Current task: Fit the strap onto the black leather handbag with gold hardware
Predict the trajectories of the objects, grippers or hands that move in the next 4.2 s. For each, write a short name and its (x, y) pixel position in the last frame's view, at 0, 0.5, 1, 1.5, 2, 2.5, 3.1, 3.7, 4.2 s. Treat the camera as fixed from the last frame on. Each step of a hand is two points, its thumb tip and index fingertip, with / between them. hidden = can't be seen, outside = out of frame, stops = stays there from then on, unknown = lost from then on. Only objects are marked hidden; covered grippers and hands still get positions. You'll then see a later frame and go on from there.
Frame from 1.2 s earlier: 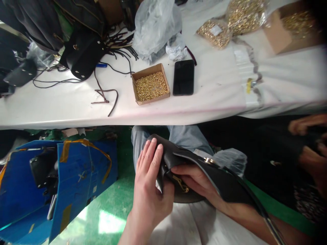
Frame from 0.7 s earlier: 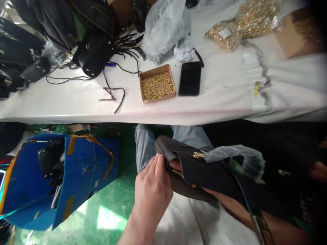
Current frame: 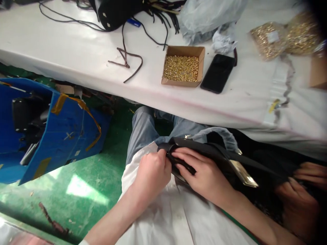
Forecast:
black leather handbag with gold hardware: (212, 163) (206, 165) (199, 165) (198, 163) (194, 157) (198, 156) (203, 151) stops
left hand: (162, 158)/(166, 164) (166, 165)/(171, 163) (166, 162)/(168, 162) (164, 155)/(166, 156) (160, 153)/(164, 140) (163, 149)/(166, 150) (165, 143)/(167, 144) (163, 146)/(160, 151) (164, 145)/(160, 149)
right hand: (180, 162)/(173, 155) (173, 161)/(171, 153) (172, 158)/(171, 153) (171, 154)/(167, 149) (169, 149)/(163, 146) (170, 146)/(163, 141) (174, 145)/(167, 136) (172, 148)/(162, 140) (172, 146)/(164, 139)

